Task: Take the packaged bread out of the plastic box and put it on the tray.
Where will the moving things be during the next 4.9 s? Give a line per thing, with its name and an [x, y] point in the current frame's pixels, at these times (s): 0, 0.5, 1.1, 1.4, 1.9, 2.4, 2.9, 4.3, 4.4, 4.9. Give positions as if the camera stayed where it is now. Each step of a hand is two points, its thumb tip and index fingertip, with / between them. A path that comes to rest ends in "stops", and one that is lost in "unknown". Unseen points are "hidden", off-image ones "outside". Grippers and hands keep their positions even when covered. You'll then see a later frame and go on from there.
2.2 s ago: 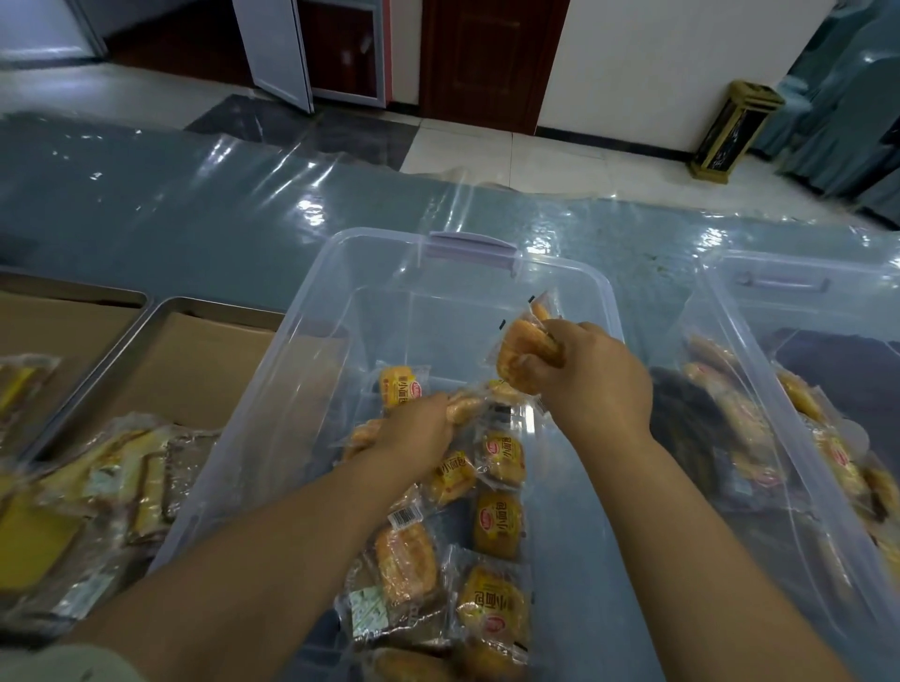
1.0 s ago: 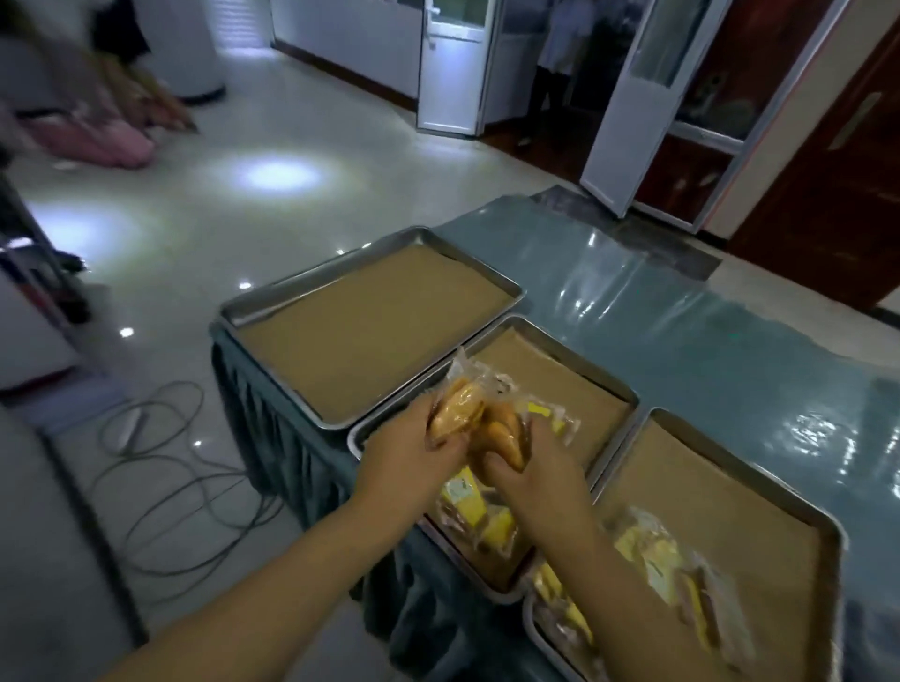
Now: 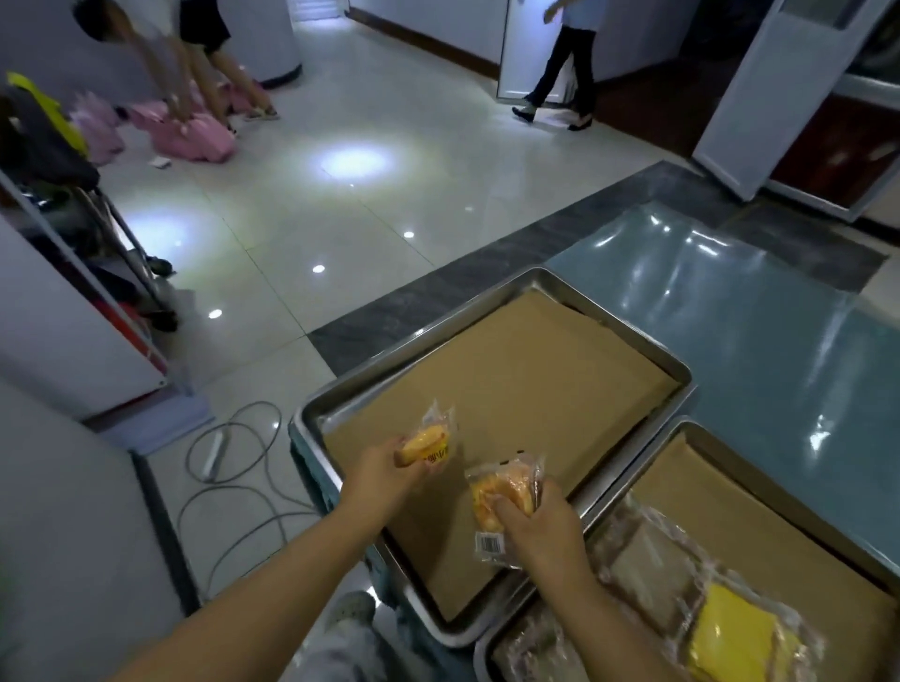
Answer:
yellow-label packaged bun: [425, 444] [378, 404] [378, 415] [358, 403] [372, 401] stops
bunch of orange packaged buns: [503, 496] [417, 444] [401, 461] [405, 459] [396, 448] stops
left hand: [431, 462]/[427, 454] [367, 394]/[359, 376] [338, 411]/[353, 374] [381, 409]/[398, 394] [494, 559]/[519, 554] outside unknown
right hand: [491, 495]/[513, 495] [388, 417]/[404, 416] [392, 427]/[413, 439] [425, 461]/[428, 465] [532, 608]/[517, 592] outside unknown

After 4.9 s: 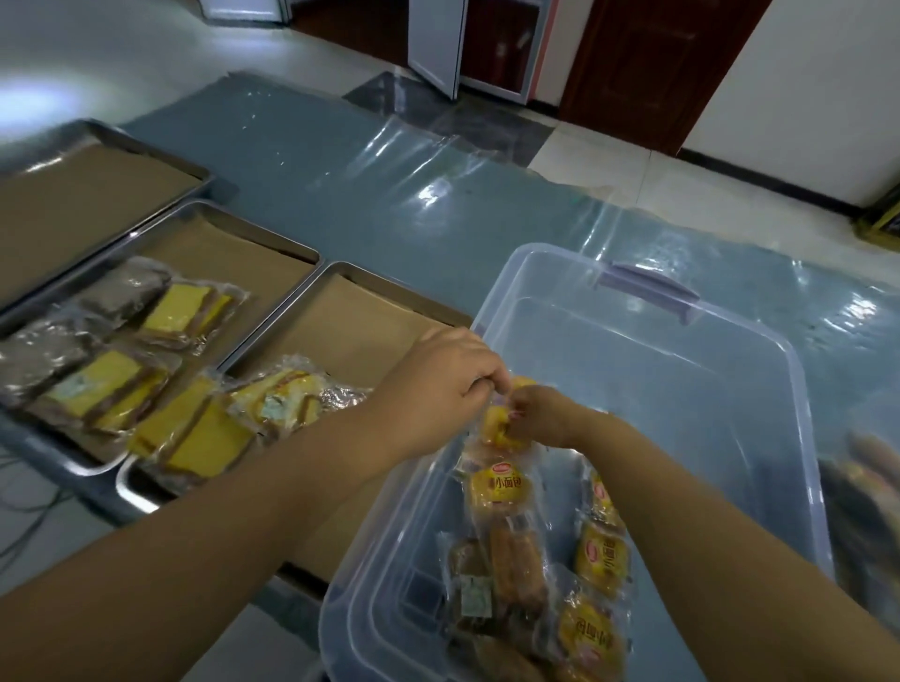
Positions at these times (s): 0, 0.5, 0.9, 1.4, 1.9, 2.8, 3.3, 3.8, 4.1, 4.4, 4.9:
bunch of yellow-label packaged buns: [503, 426] [514, 448] [551, 392] [526, 344] [525, 339] [529, 341] [534, 350] [236, 269] outside outside outside
bunch of yellow-label packaged buns: [536, 408] [536, 408] [536, 408] [536, 408] [536, 408] [540, 406] [618, 372] [361, 270] [17, 298] outside outside
left hand: [490, 371]/[511, 389] [491, 369]/[509, 389] [508, 379]/[520, 356] [545, 359]/[520, 318] [548, 357]/[519, 307] [542, 362]/[519, 312] [547, 355]/[519, 307] [356, 270]/[282, 210] outside/[48, 290] outside outside
right hand: [509, 429]/[515, 426] [512, 480]/[525, 454] [529, 412]/[563, 381] [519, 409]/[538, 348] [499, 519]/[503, 495] [521, 410]/[546, 420] [587, 368]/[621, 369] [375, 280]/[424, 253] [104, 298]/[165, 292] outside outside

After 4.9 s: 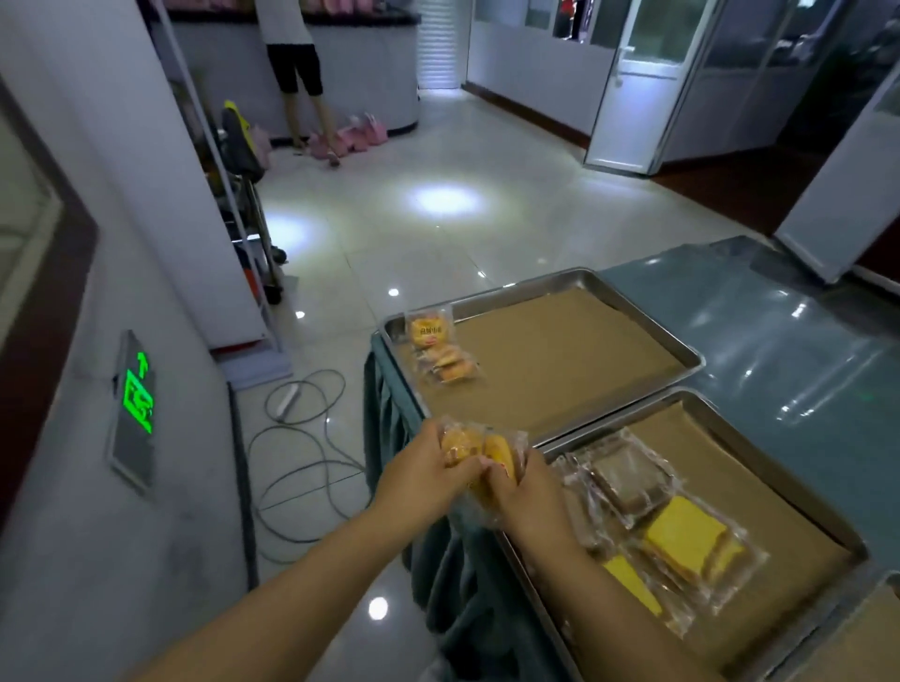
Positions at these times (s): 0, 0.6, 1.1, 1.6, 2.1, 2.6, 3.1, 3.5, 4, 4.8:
bunch of yellow-label packaged buns: [461, 446] [473, 399] [485, 403] [488, 404] [472, 392] stops
bunch of yellow-label packaged buns: [501, 454] [515, 390] [509, 383] [511, 401] stops
left hand: [488, 457]/[463, 436] [488, 391]/[483, 367] [482, 374]/[489, 350] [508, 347]/[517, 348] [642, 473]/[653, 480] outside unknown
right hand: [482, 459]/[497, 460] [509, 383]/[520, 389] [507, 374]/[516, 380] [531, 380]/[529, 384] [671, 516]/[660, 520] outside unknown

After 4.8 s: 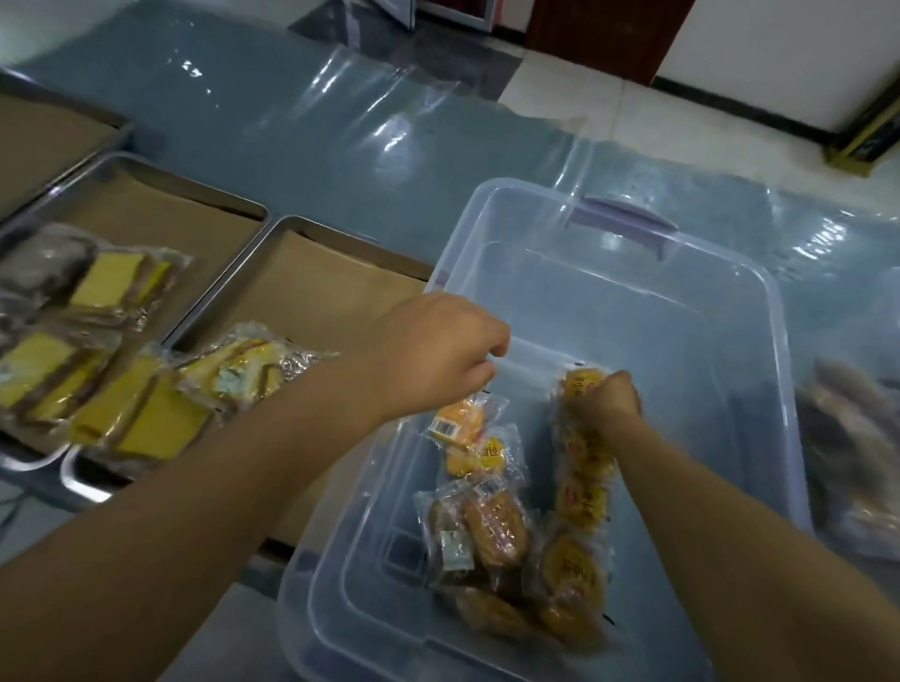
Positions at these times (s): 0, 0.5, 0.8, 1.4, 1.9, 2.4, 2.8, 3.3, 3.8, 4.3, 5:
bunch of yellow-label packaged buns: [581, 389] [567, 441] [559, 406] [503, 277] [502, 293] [502, 298] [499, 296] [395, 224] outside outside outside
bunch of orange and yellow packaged buns: [458, 420] [458, 420] [458, 420] [458, 420] [451, 423] [466, 446] [463, 443] [548, 241] outside outside outside
left hand: [496, 357]/[503, 348] [495, 354]/[509, 349] [492, 354]/[513, 331] [519, 318]/[511, 268] [499, 327]/[484, 289] [505, 330]/[482, 291] [509, 330]/[483, 293] [435, 253]/[382, 208] outside outside outside
right hand: [578, 388]/[617, 371] [559, 440]/[566, 441] [557, 405]/[580, 398] [566, 261]/[560, 254] [450, 409]/[481, 407] [473, 441]/[509, 437] [468, 445]/[491, 433] [542, 250]/[624, 211] outside outside outside

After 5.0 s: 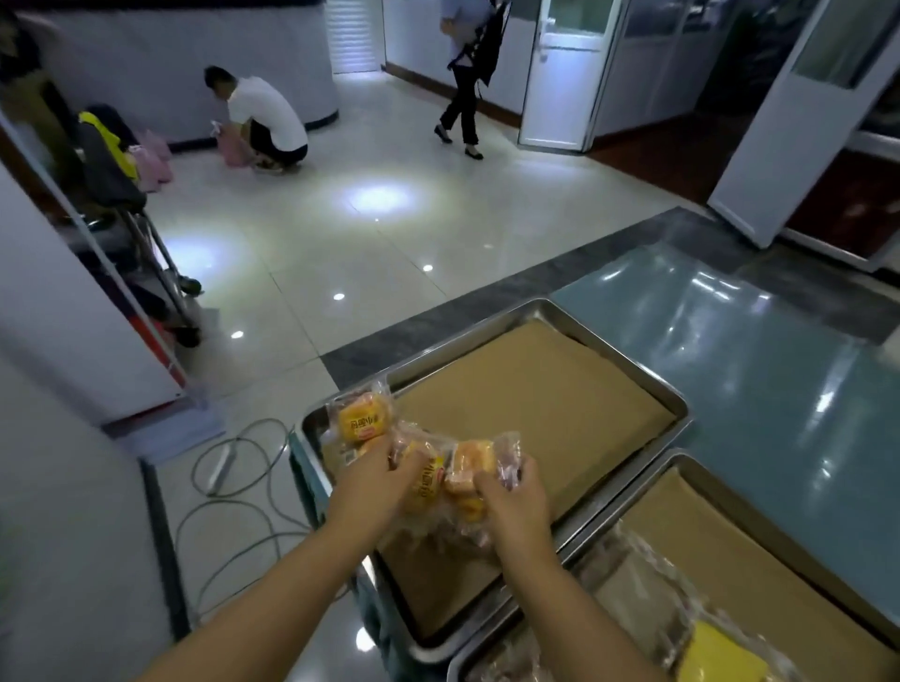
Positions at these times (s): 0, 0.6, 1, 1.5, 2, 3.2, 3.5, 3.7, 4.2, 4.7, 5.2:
bunch of yellow-label packaged buns: [420, 471] [452, 407] [443, 414] [433, 406] stops
bunch of orange and yellow packaged buns: [475, 470] [503, 440] [486, 453] [491, 461] [486, 450] stops
left hand: [424, 443]/[424, 443] [458, 390]/[458, 395] [438, 394]/[448, 350] [496, 403]/[512, 400] [657, 645]/[660, 650] unknown
right hand: [475, 474]/[488, 459] [504, 422]/[512, 410] [489, 420]/[498, 413] [528, 445]/[529, 433] outside unknown

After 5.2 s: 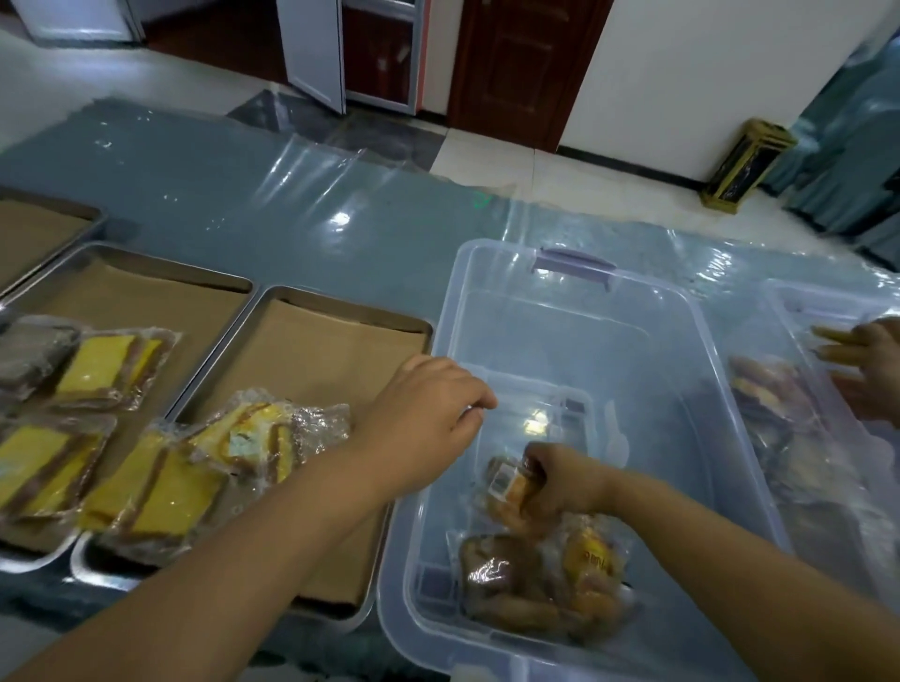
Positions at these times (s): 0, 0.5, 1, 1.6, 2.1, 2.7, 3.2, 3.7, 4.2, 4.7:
orange bun and brown cake packets: [513, 492] [563, 398] [522, 370] [517, 369] [517, 359] [268, 351] outside outside outside outside
yellow bun and brown cake packets: [506, 584] [506, 584] [504, 584] [499, 578] [502, 562] [437, 346] outside outside outside outside
left hand: [480, 404]/[496, 401] [576, 429]/[536, 366] [532, 382]/[503, 357] [530, 386]/[494, 362] [526, 371]/[498, 341] [278, 374]/[240, 329] outside outside outside outside
right hand: [525, 514]/[526, 481] [564, 438]/[561, 405] [546, 625]/[535, 592] [509, 583]/[496, 544] [511, 579]/[507, 537] [416, 372]/[456, 336] outside outside outside outside

